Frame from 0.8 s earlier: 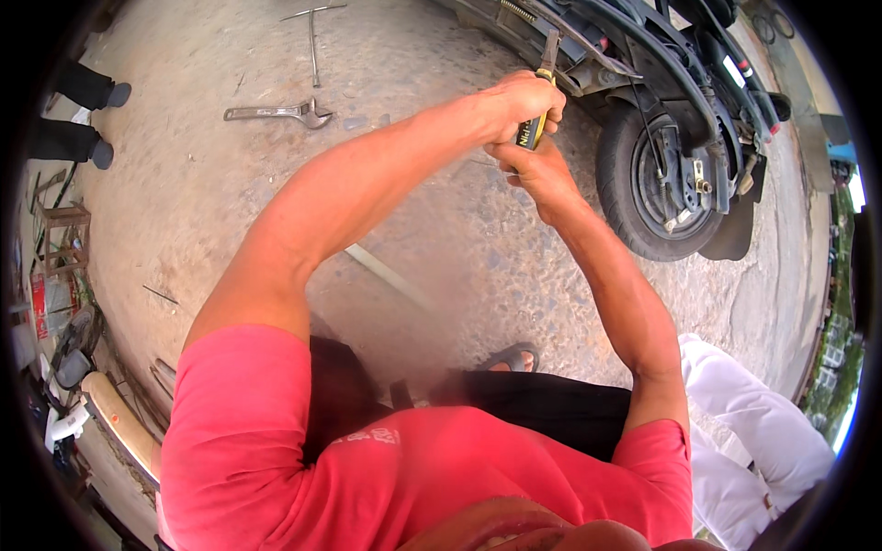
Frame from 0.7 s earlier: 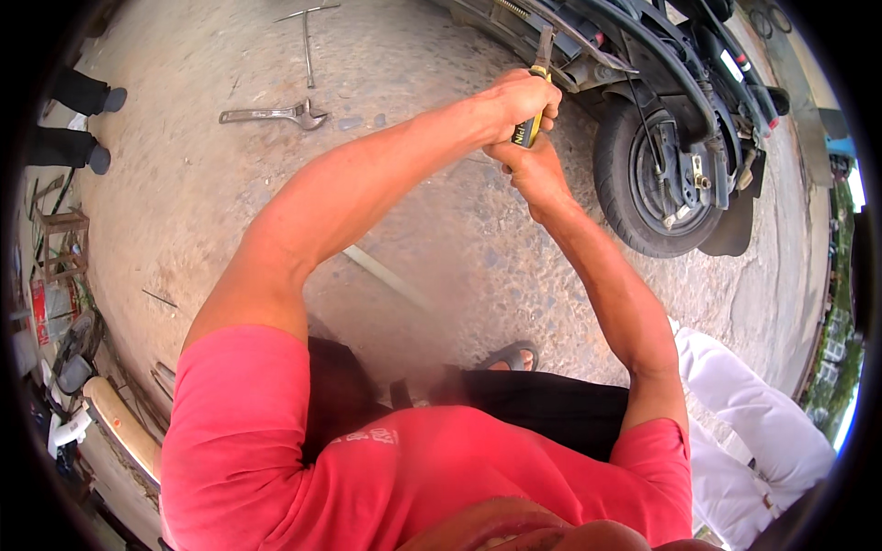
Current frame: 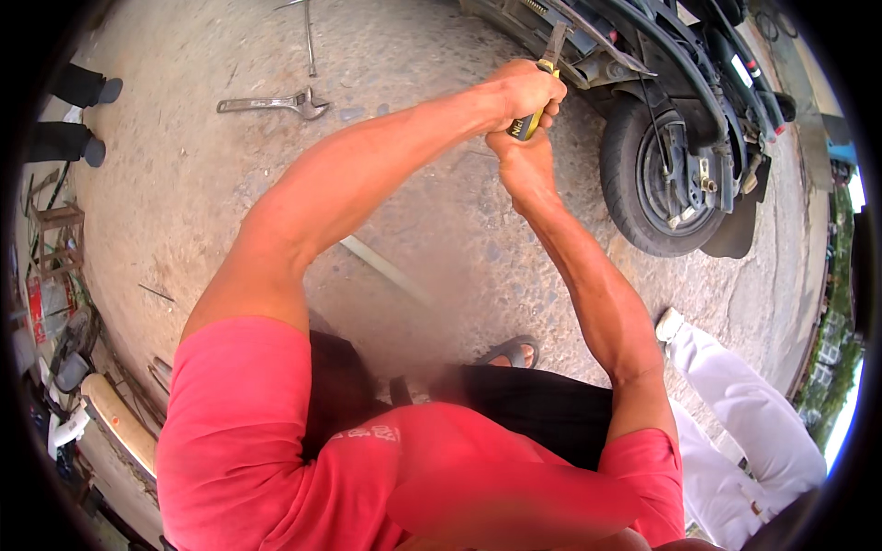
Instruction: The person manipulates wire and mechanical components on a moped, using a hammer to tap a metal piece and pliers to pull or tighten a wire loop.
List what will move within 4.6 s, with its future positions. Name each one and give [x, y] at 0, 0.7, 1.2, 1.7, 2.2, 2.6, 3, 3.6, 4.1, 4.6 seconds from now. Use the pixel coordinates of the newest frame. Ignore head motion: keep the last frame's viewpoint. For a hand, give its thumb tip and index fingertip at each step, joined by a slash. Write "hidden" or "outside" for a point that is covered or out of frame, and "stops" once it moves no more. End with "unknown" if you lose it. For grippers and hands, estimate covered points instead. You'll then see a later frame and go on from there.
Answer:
yellow and black pliers: [542, 80] [546, 75] [489, 107] [453, 172] [431, 201] [418, 210] [435, 210] [447, 149] [468, 160] [464, 191]
T-handle socket wrench: [309, 36] [309, 36] [309, 36] [309, 36] [309, 36] [309, 36] [308, 29] [401, 121] [442, 169] [448, 200]
silver adjustable wrench: [274, 103] [274, 103] [274, 103] [274, 103] [274, 103] [274, 103] [274, 103] [274, 103] [274, 103] [277, 139]
left hand: [563, 94]/[557, 102] [563, 93]/[554, 103] [516, 115]/[504, 123] [397, 149]/[388, 147] [331, 118]/[325, 108] [330, 85]/[317, 67] [320, 71]/[314, 70] [407, 172]/[409, 176] [319, 118]/[319, 98] [295, 142]/[298, 121]
right hand: [490, 132]/[499, 127] [495, 132]/[506, 131] [449, 147]/[457, 148] [434, 177]/[436, 177] [420, 214]/[425, 205] [413, 226]/[408, 219] [423, 218]/[418, 212] [439, 138]/[415, 140] [455, 160]/[444, 158] [451, 190]/[450, 196]

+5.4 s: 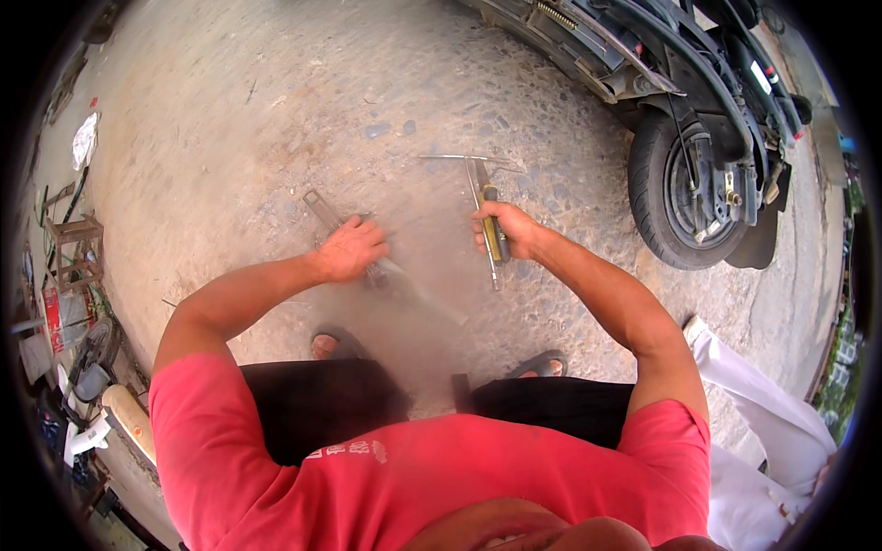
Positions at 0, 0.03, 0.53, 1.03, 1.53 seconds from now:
yellow and black pliers: [491, 209] [489, 210] [501, 202] [621, 336] [781, 426]
T-handle socket wrench: [482, 223] [481, 224] [492, 207] [609, 350] [785, 506]
silver adjustable wrench: [345, 237] [343, 237] [335, 241] [235, 423] outside
claw hammer with pale handle: [412, 285] [412, 285] [415, 243] [256, 384] outside
left hand: [363, 263]/[374, 257] [361, 263]/[372, 257] [382, 258]/[383, 241] [263, 422]/[260, 413] outside
right hand: [473, 213]/[475, 221] [472, 213]/[474, 220] [489, 211]/[495, 219] [608, 352]/[614, 351] [757, 458]/[767, 451]

